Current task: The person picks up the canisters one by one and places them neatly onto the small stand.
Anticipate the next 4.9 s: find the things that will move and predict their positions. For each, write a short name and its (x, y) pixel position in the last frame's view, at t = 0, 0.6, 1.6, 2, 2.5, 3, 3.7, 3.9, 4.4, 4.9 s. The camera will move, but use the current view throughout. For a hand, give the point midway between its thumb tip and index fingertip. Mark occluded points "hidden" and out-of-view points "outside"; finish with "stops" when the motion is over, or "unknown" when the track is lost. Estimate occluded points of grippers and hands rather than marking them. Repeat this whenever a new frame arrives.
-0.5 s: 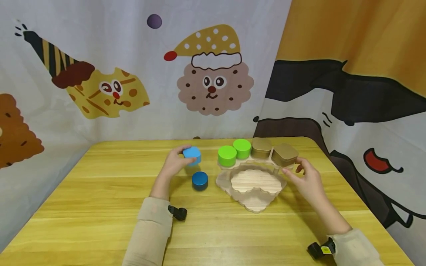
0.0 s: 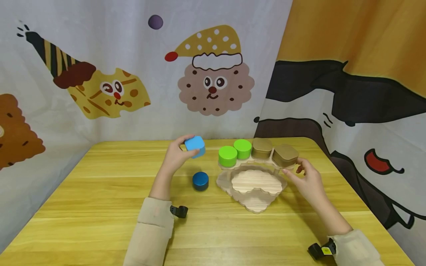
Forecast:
light blue square canister: (196, 146) (205, 141) (257, 172) (265, 175) (269, 177) stops
left hand: (197, 143) (208, 139) (262, 169) (271, 173) (275, 175) (276, 175) (277, 176) (276, 176) (268, 180) (243, 186)

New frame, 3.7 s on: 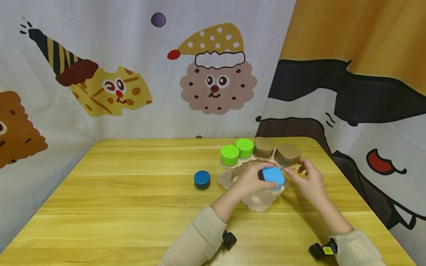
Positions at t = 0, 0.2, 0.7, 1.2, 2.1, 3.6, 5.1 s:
dark blue round canister: (202, 180) (202, 180) (202, 180) (202, 180) (202, 180) (204, 176) (237, 186)
left hand: (279, 176) (278, 176) (270, 179) (246, 185) (208, 175) (207, 174) (241, 184)

